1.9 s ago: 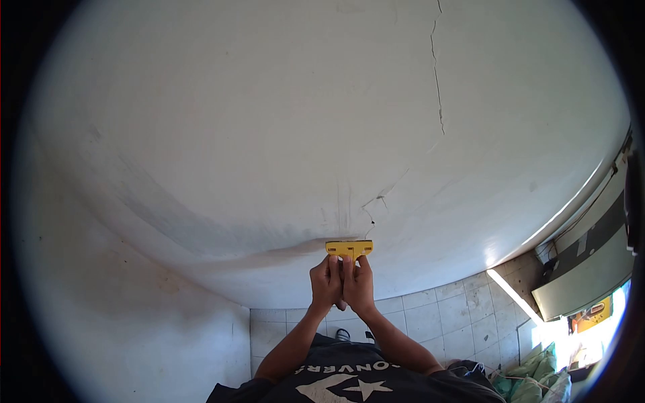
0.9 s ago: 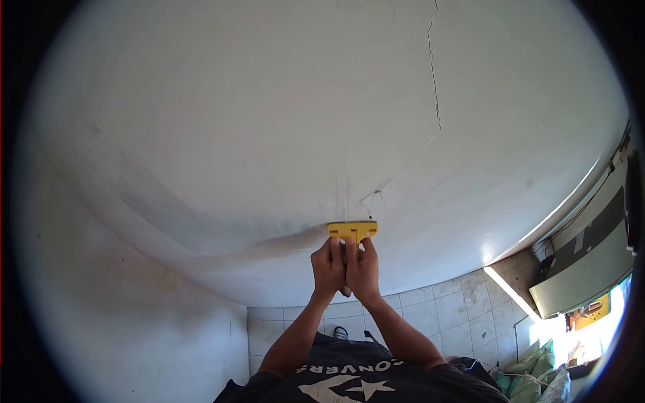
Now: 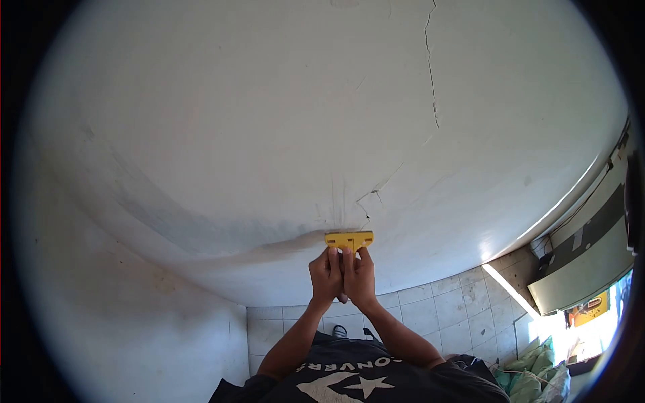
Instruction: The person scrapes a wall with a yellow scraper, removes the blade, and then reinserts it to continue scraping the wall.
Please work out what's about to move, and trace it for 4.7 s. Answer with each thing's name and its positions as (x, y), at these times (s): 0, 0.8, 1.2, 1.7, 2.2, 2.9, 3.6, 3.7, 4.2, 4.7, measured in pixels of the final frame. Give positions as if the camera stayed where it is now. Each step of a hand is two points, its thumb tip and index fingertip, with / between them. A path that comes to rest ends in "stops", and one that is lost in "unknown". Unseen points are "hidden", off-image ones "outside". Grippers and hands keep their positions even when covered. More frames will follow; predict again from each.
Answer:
yellow scraper: (349, 242) (353, 222) (359, 235) (364, 220) (364, 239) (363, 224) (359, 232) (359, 242) (359, 236) (357, 237)
left hand: (334, 248)/(340, 258) (335, 230)/(344, 243) (342, 241)/(348, 253) (347, 226)/(352, 238) (347, 244)/(352, 252) (347, 231)/(352, 244) (342, 240)/(349, 252) (343, 247)/(349, 259) (343, 241)/(351, 254) (340, 241)/(346, 250)
right hand: (345, 251)/(343, 251) (350, 235)/(350, 235) (356, 243)/(353, 245) (363, 227)/(361, 228) (362, 246)/(360, 243) (362, 235)/(359, 235) (356, 243)/(355, 247) (357, 250)/(356, 251) (358, 243)/(356, 245) (357, 242)/(355, 243)

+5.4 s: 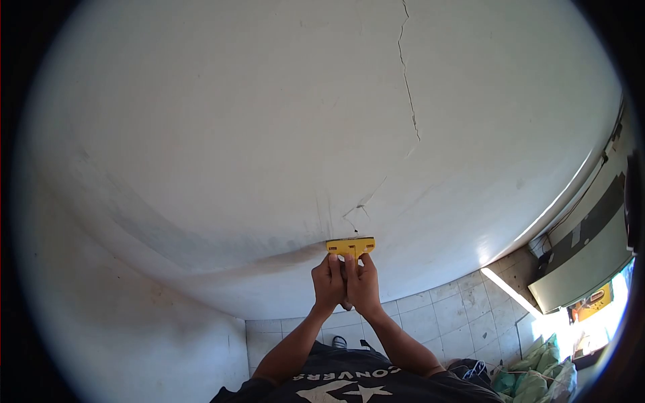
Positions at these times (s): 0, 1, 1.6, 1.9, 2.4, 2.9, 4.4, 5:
yellow scraper: (351, 248) (346, 231) (344, 211) (339, 222) (338, 231) (340, 233) (337, 256) (336, 239)
left hand: (334, 255)/(343, 265) (326, 239)/(336, 250) (323, 223)/(332, 239) (319, 230)/(330, 246) (316, 240)/(325, 250) (320, 241)/(329, 252) (320, 262)/(327, 272) (317, 247)/(326, 260)
right hand: (349, 256)/(348, 259) (342, 244)/(343, 246) (341, 224)/(338, 228) (338, 234)/(337, 237) (337, 247)/(335, 245) (338, 247)/(338, 251) (336, 266)/(335, 266) (335, 252)/(333, 256)

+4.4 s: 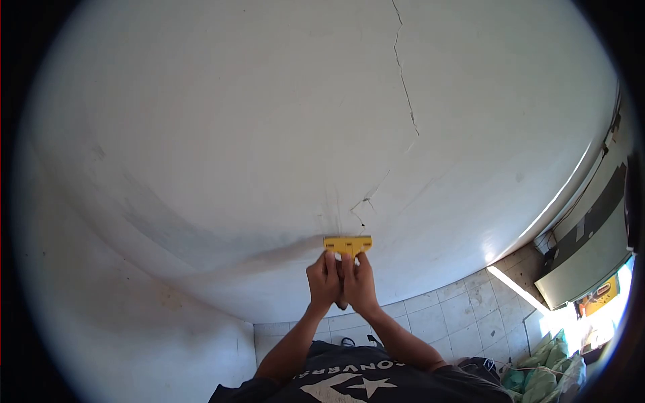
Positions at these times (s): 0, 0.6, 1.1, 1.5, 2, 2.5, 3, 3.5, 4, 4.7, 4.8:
yellow scraper: (347, 246) (346, 229) (350, 246) (348, 238) (347, 227) (344, 255) (339, 233) (347, 264) (345, 245) (347, 260) (346, 255)
left hand: (331, 252)/(338, 263) (328, 236)/(336, 249) (332, 250)/(339, 259) (331, 245)/(337, 255) (328, 235)/(338, 244) (327, 257)/(335, 267) (320, 239)/(330, 251) (332, 267)/(336, 278) (329, 254)/(335, 263) (333, 265)/(336, 273) (332, 260)/(336, 268)
right hand: (346, 255)/(345, 257) (345, 241)/(343, 246) (347, 250)/(346, 250) (346, 245)/(347, 247) (346, 240)/(344, 241) (342, 260)/(343, 259) (337, 243)/(335, 244) (344, 268)/(343, 268) (343, 253)/(342, 253) (345, 268)/(344, 268) (346, 262)/(346, 261)

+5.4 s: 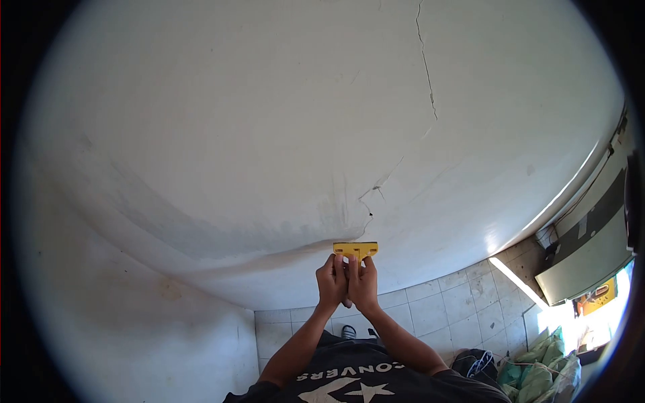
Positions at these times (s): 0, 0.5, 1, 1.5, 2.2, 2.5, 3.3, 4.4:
yellow scraper: (355, 251) (350, 243) (346, 247) (350, 251) (332, 238) (338, 240) (341, 250) (343, 249)
left hand: (340, 254)/(345, 261) (335, 250)/(341, 257) (333, 254)/(337, 255) (336, 259)/(340, 265) (317, 246)/(321, 254) (323, 251)/(323, 262) (331, 257)/(329, 272) (330, 259)/(328, 274)
right hand: (351, 252)/(349, 252) (347, 252)/(347, 254) (343, 253)/(345, 254) (347, 258)/(344, 261) (330, 246)/(327, 255) (336, 245)/(329, 260) (342, 249)/(337, 265) (344, 250)/(336, 268)

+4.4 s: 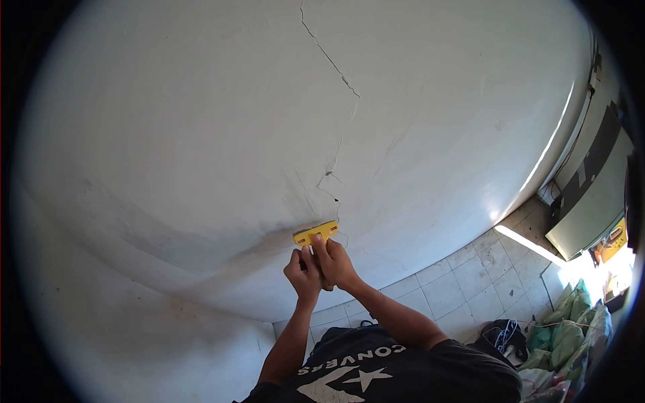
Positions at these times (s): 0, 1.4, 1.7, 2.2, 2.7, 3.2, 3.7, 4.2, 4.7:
yellow scraper: (316, 235) (318, 227) (318, 227) (319, 227) (320, 223) (322, 255) (311, 270) (294, 239) (297, 235)
left hand: (306, 246)/(309, 261) (306, 240)/(313, 255) (307, 238)/(316, 249) (311, 239)/(319, 247) (309, 235)/(319, 241) (314, 263)/(321, 263) (301, 276)/(315, 278) (283, 247)/(295, 256) (284, 241)/(296, 250)
right hand: (316, 235)/(316, 255) (320, 229)/(318, 249) (321, 227)/(319, 244) (323, 228)/(323, 244) (322, 224)/(324, 244) (325, 264)/(324, 266) (312, 278)/(311, 288) (295, 248)/(294, 259) (296, 243)/(293, 253)

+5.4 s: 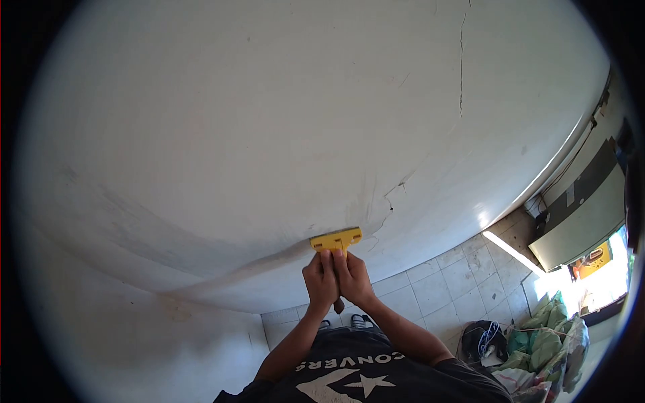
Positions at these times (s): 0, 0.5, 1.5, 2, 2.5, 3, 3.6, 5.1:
yellow scraper: (336, 241) (335, 239) (324, 244) (327, 247) (322, 240) (323, 242) (319, 244) (319, 249)
left hand: (326, 248)/(333, 256) (325, 248)/(331, 257) (312, 250)/(320, 258) (314, 255)/(322, 263) (311, 253)/(319, 261) (312, 252)/(318, 258) (308, 253)/(317, 259) (308, 257)/(315, 263)
right hand: (342, 248)/(330, 256) (337, 249)/(326, 258) (325, 254)/(318, 262) (328, 257)/(319, 266) (324, 254)/(317, 265) (327, 252)/(319, 260) (322, 255)/(315, 263) (318, 256)/(309, 264)

